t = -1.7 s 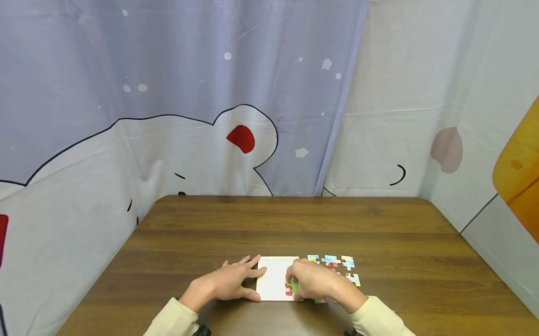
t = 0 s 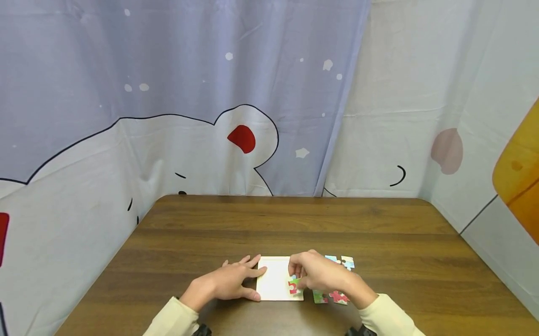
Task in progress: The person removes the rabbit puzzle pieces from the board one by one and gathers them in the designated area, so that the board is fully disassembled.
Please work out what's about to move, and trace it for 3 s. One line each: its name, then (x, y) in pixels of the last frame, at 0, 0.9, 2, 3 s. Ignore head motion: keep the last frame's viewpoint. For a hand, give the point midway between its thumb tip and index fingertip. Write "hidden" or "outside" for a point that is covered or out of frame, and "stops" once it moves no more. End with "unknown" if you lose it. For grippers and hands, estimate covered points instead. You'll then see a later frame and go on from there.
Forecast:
green and red puzzle piece: (295, 286) (353, 277) (360, 294) (361, 297)
right hand: (292, 282) (348, 273) (354, 293) (355, 293)

